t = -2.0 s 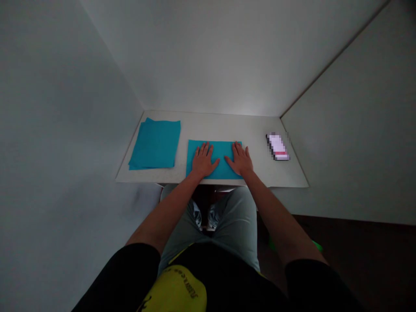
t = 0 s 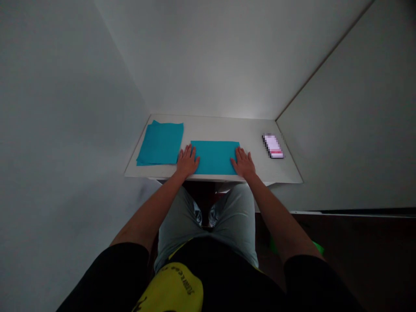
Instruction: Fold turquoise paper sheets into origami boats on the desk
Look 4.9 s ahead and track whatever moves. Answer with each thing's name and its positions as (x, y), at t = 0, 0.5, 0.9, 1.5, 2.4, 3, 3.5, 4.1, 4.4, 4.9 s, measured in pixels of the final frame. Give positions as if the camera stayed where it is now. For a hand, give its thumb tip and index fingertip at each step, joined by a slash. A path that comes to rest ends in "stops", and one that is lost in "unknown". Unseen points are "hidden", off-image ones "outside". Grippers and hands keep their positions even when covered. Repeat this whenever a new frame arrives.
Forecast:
left hand: (198, 157)/(194, 147) (196, 158)/(192, 149) (216, 163)/(216, 153) (209, 161)/(204, 149) (194, 161)/(193, 152) (213, 146)/(218, 141) (196, 144)/(198, 140) (210, 156)/(205, 146) (210, 159)/(200, 146) (208, 158)/(200, 146)
right hand: (231, 158)/(236, 149) (235, 159)/(238, 150) (214, 161)/(213, 153) (225, 160)/(227, 150) (242, 161)/(244, 151) (219, 145)/(218, 139) (231, 146)/(233, 139) (227, 152)/(229, 143) (222, 157)/(224, 147) (222, 157)/(227, 147)

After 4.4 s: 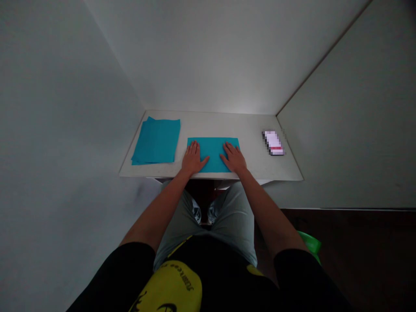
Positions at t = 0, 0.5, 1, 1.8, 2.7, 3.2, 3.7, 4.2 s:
large turquoise paper sheet: (214, 154) (214, 154) (214, 154) (214, 154) (213, 159) (197, 133) (162, 142) (161, 148)
left hand: (208, 156)/(198, 143) (206, 155)/(198, 143) (210, 158)/(199, 143) (203, 154)/(199, 144) (226, 179)/(221, 161) (180, 139)/(177, 145) (151, 134)/(141, 125) (178, 147)/(172, 137)
right hand: (220, 154)/(222, 144) (221, 154)/(225, 143) (222, 155)/(228, 144) (226, 155)/(228, 145) (239, 148)/(237, 140) (245, 148)/(243, 141) (238, 149)/(235, 144) (227, 156)/(227, 149)

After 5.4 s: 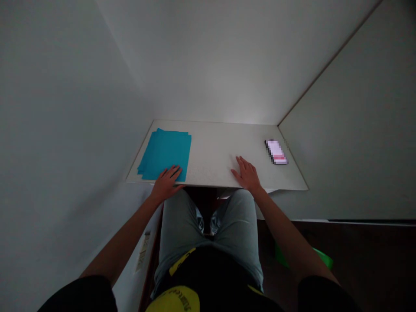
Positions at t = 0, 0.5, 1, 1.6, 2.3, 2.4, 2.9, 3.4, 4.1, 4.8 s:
small turquoise origami paper: hidden hidden (198, 166) (219, 167) (218, 165) (217, 166) (219, 172) (219, 173) (218, 167) (218, 173)
left hand: (184, 184)/(182, 169) (183, 185)/(186, 177) (208, 182)/(213, 180) (218, 196)/(223, 186) (219, 175)/(220, 162) (216, 173)/(215, 160) (207, 181)/(210, 169) (210, 174)/(208, 166) (213, 174)/(218, 170) (223, 187)/(217, 176)
right hand: (233, 170)/(236, 157) (236, 170)/(237, 161) (227, 178)/(229, 163) (233, 172)/(231, 173) (215, 170)/(215, 159) (218, 172)/(218, 160) (225, 188)/(228, 167) (229, 174)/(229, 168) (222, 181)/(223, 172) (221, 179)/(221, 168)

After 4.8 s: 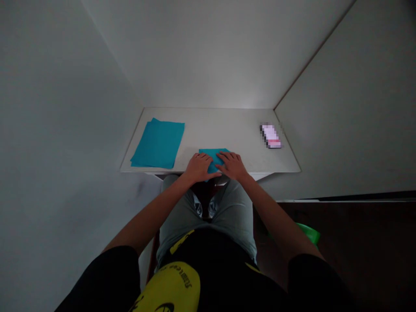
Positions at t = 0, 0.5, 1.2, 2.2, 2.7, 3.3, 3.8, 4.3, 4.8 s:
small turquoise origami paper: (213, 159) (215, 160) (214, 160) (212, 163) (212, 156) (211, 168) stops
left hand: (218, 173)/(213, 163) (209, 175)/(213, 162) (206, 162)/(212, 155) (199, 174)/(206, 165) (199, 151)/(196, 152) (195, 175)/(199, 164) (195, 167)/(197, 166) (196, 165)/(194, 154) (196, 165)/(194, 158)
right hand: (216, 165)/(216, 155) (219, 169)/(220, 158) (222, 159)/(221, 154) (221, 173)/(221, 162) (225, 152)/(230, 155) (225, 174)/(221, 163) (226, 175)/(222, 164) (225, 168)/(223, 165) (222, 161)/(223, 156)

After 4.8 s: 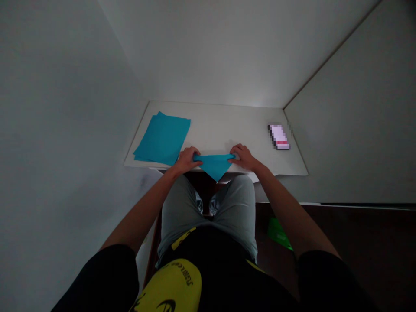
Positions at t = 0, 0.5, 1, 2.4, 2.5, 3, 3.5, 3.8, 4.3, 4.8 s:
small turquoise origami paper: (216, 166) (215, 165) (215, 164) (216, 158) (217, 159) (219, 159) (220, 158) (221, 154) stops
left hand: (200, 162)/(199, 155) (200, 165)/(209, 160) (205, 170)/(208, 159) (208, 171)/(207, 163) (212, 170)/(211, 159) (217, 167)/(216, 156) (216, 166)/(216, 159) (219, 162)/(219, 151) (218, 163)/(216, 152) (213, 159)/(220, 152)
right hand: (227, 159)/(228, 154) (224, 166)/(216, 158) (218, 177)/(222, 155) (227, 167)/(229, 161) (227, 167)/(228, 161) (226, 167)/(227, 161) (228, 161)/(228, 159) (228, 152)/(227, 151) (232, 154)/(234, 151) (223, 156)/(231, 148)

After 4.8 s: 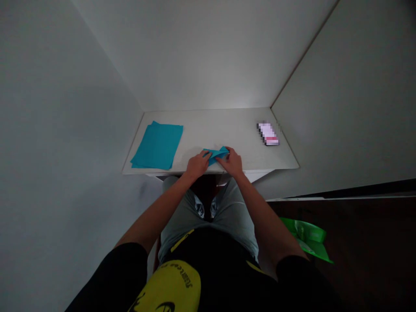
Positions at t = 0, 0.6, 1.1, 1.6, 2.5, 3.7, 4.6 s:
small turquoise origami paper: (216, 155) (214, 155) (211, 161) (213, 161) (211, 165) (209, 161) (206, 152)
left hand: (207, 160)/(213, 154) (203, 150)/(206, 147) (200, 163)/(204, 159) (206, 158)/(210, 150) (205, 166)/(210, 163) (205, 168)/(207, 157) (204, 146)/(203, 147)
right hand: (216, 156)/(224, 149) (222, 154)/(219, 149) (219, 166)/(217, 161) (222, 156)/(220, 151) (215, 175)/(215, 163) (209, 170)/(207, 158) (213, 156)/(212, 153)

